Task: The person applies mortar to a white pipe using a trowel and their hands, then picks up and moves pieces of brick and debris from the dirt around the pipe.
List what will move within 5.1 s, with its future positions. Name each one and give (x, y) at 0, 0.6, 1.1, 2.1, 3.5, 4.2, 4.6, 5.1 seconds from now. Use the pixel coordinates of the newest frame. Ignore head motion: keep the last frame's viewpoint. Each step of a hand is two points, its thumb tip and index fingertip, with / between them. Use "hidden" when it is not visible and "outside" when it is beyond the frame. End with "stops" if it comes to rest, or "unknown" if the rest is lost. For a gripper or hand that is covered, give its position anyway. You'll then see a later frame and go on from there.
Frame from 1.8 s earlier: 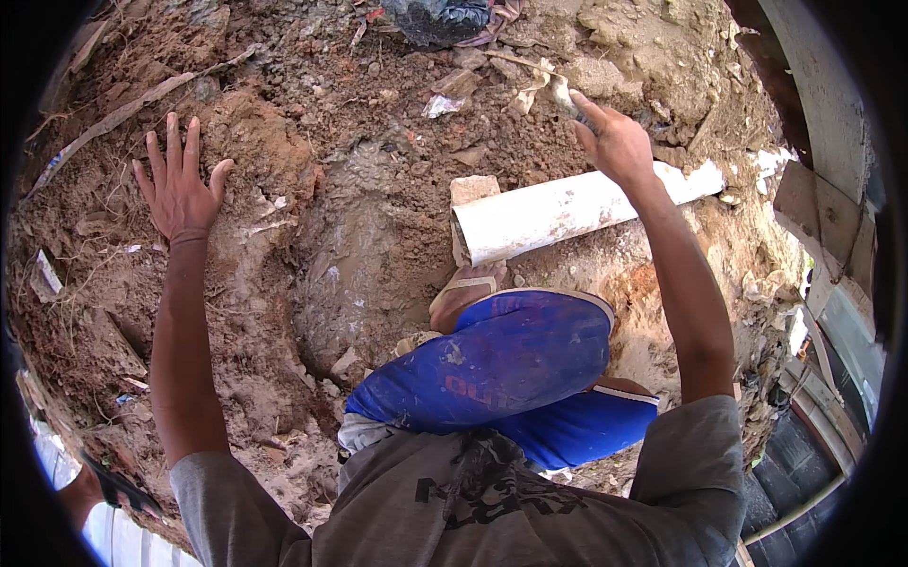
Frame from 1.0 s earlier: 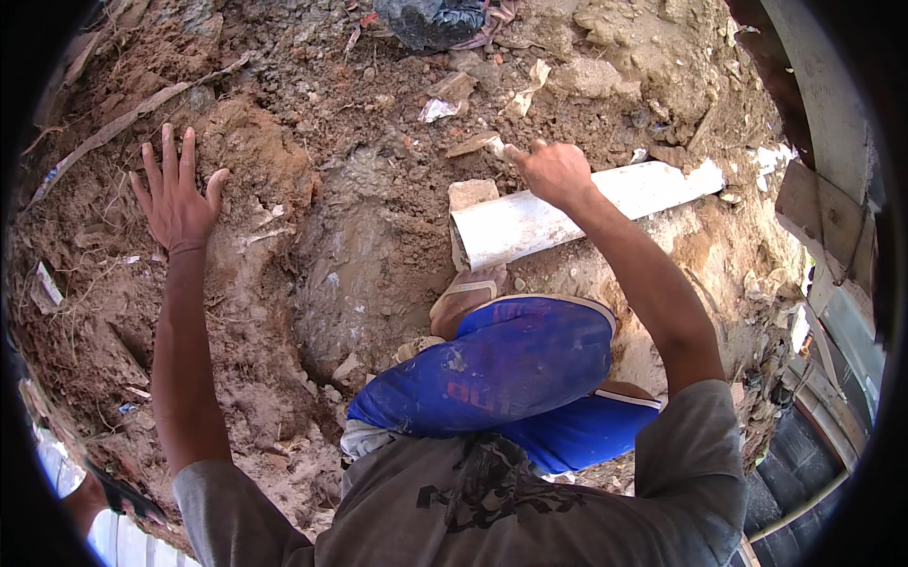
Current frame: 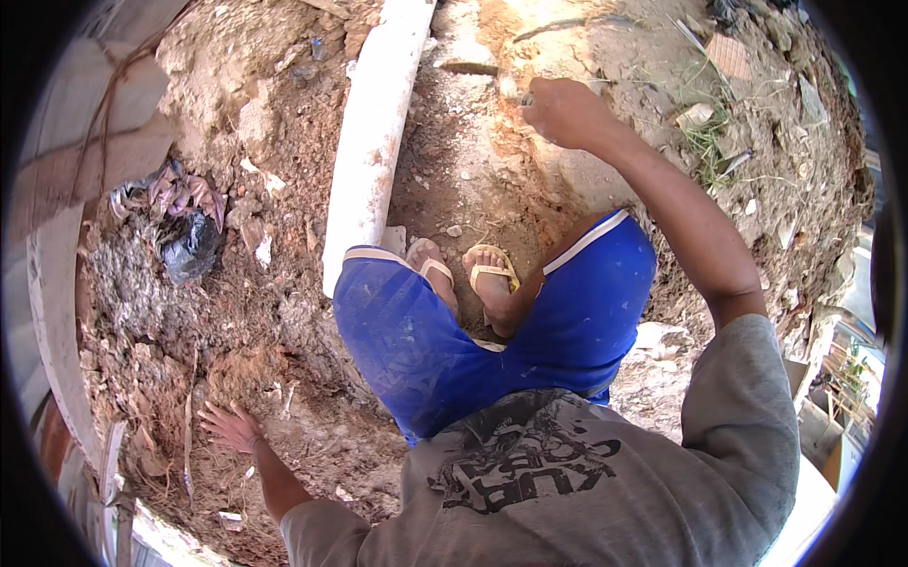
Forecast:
mason's trowel: (490, 75) (528, 55) (489, 90) (459, 26) outside (465, 20) (467, 32) (468, 13)
left hand: (231, 401)/(205, 403) (389, 241)/(374, 213) (448, 252)/(436, 238) (483, 389)/(459, 354) (472, 383)/(449, 350) (478, 385)/(456, 350) (476, 382)/(451, 354) (485, 384)/(456, 356)
right hand: (525, 111)/(539, 109) (552, 105)/(551, 104) (499, 135)/(499, 128) (447, 50)/(465, 46) (457, 13)/(462, 35) (453, 30)/(446, 39) (454, 37)/(446, 46) (453, 35)/(453, 40)

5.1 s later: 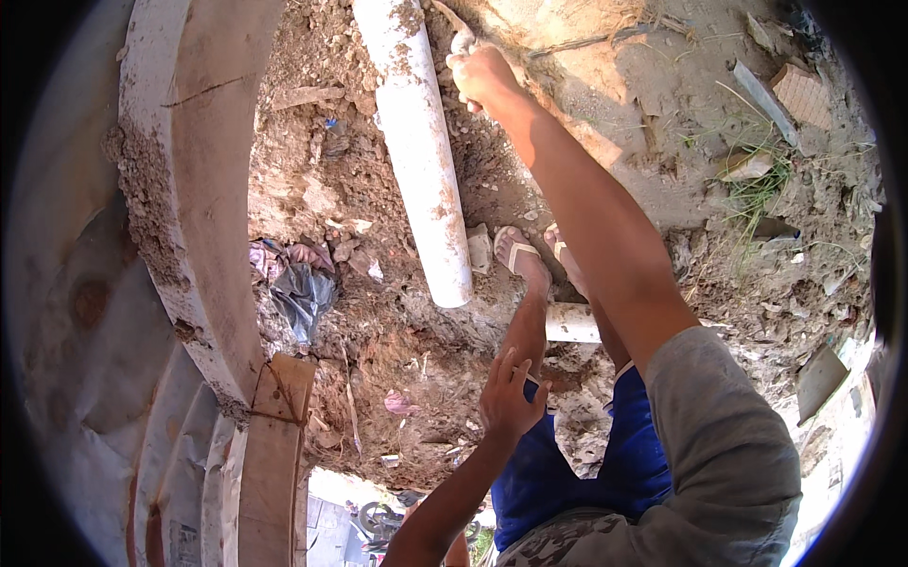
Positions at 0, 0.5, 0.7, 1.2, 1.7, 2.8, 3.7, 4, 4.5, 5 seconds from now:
mason's trowel: (458, 31) (350, 68) (378, 59) (477, 39) (498, 94) (491, 79) (510, 118) (476, 119) (481, 125) (498, 135)
right hand: (454, 72)/(457, 70) (389, 89)/(393, 87) (376, 79)/(373, 72) (537, 93)/(529, 62) (533, 122)/(532, 121) (529, 120)/(526, 108) (525, 169)/(526, 170) (485, 127)/(478, 144) (473, 155)/(479, 169) (488, 173)/(493, 186)

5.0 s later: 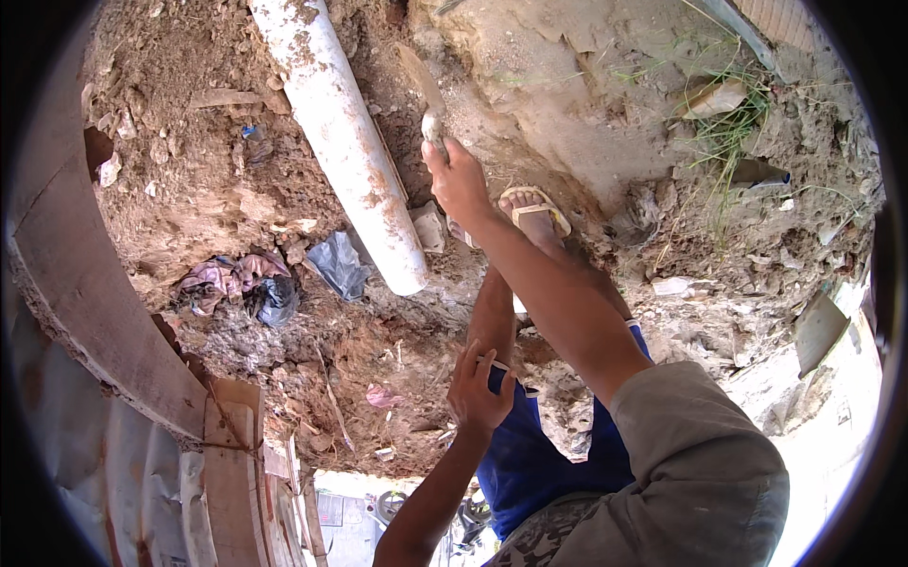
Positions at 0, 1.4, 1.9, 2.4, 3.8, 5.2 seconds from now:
mason's trowel: (428, 102) (703, 321) (721, 339) (709, 417) hidden hidden
left hand: (511, 371)/(493, 353) (502, 419)/(473, 386) (481, 470)/(471, 446) (465, 463)/(455, 443) (631, 262)/(575, 213) unknown
right hand: (421, 145)/(430, 158) (694, 382)/(699, 365) (715, 355)/(707, 363) (669, 460)/(686, 454) unknown

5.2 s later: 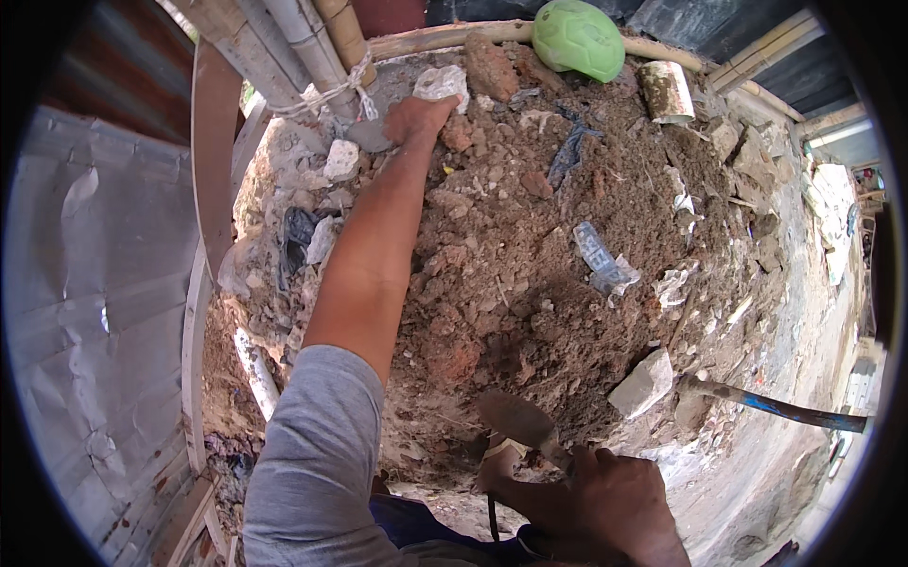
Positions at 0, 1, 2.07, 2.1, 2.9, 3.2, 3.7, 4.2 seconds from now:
mason's trowel: (528, 428) (402, 468) (410, 412) (421, 417) (418, 412) (413, 415) (403, 416) (403, 419)
white chunk of stone: (443, 88) (328, 455) (266, 432) stops
left hand: (451, 104)/(406, 112) (327, 455)/(342, 448) (184, 541)/(186, 547) (183, 539)/(185, 544) (179, 542)/(178, 540) stops
right hand: (579, 483)/(585, 469) (414, 507)/(409, 486) (429, 442)/(440, 418) (434, 444)/(446, 422) (422, 434)/(436, 421) (419, 440)/(432, 426) (404, 442)/(419, 430) (402, 441)/(419, 431)

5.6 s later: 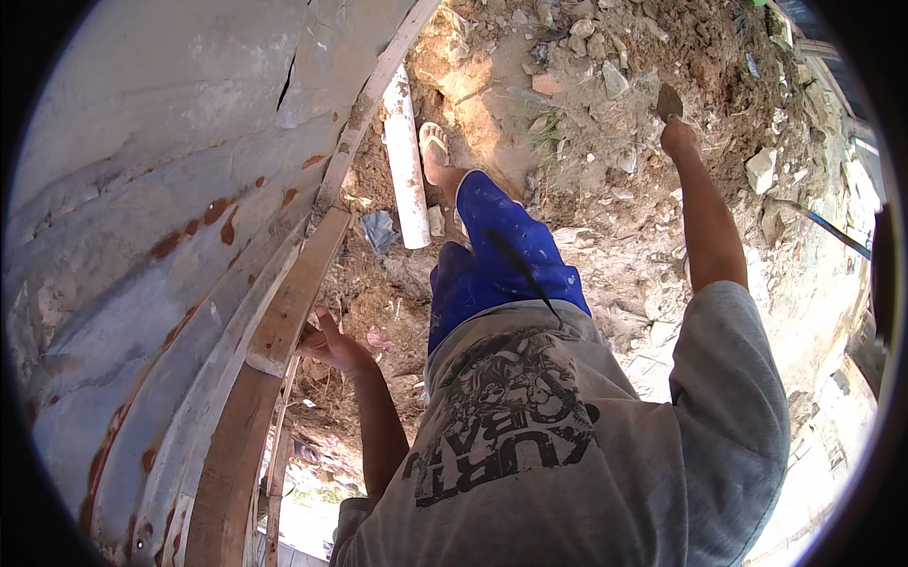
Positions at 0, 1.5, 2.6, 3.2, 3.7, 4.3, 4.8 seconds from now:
mason's trowel: (670, 106) hidden (676, 109) (671, 103) (671, 99) (679, 110) (654, 189)
white chunk of stone: hidden (437, 143) (432, 116) stops
left hand: (323, 308)/(285, 330) (442, 159)/(432, 164) (444, 278)/(431, 272) (383, 250)/(378, 244) (422, 294)/(418, 292) (390, 270)/(385, 261) (385, 337)/(387, 335)

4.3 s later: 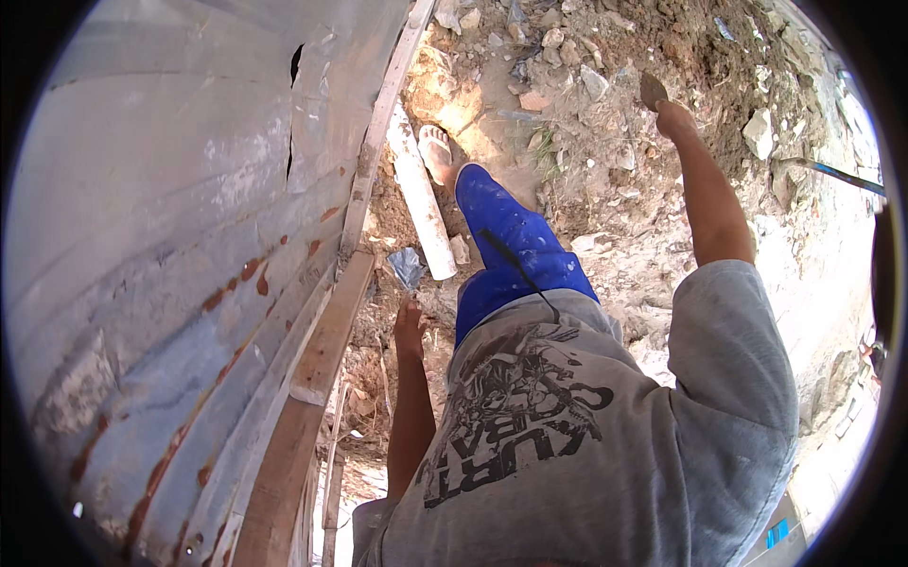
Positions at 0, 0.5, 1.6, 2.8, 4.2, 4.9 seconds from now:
mason's trowel: (654, 94) (649, 179) (767, 86) (723, 46) (674, 198) (606, 162)
reddish-brown brick chunk: hidden (670, 48) (669, 46) (533, 164) hidden hidden
left hand: (413, 307)/(408, 299) (421, 370)/(423, 368) (674, 59)/(642, 47) (544, 173)/(534, 182) (328, 358)/(313, 362) (338, 354)/(311, 364)
right hand: (659, 112)/(658, 111) (644, 203)/(643, 212) (763, 99)/(757, 100) (737, 74)/(723, 71) (669, 217)/(669, 212) (614, 194)/(618, 184)

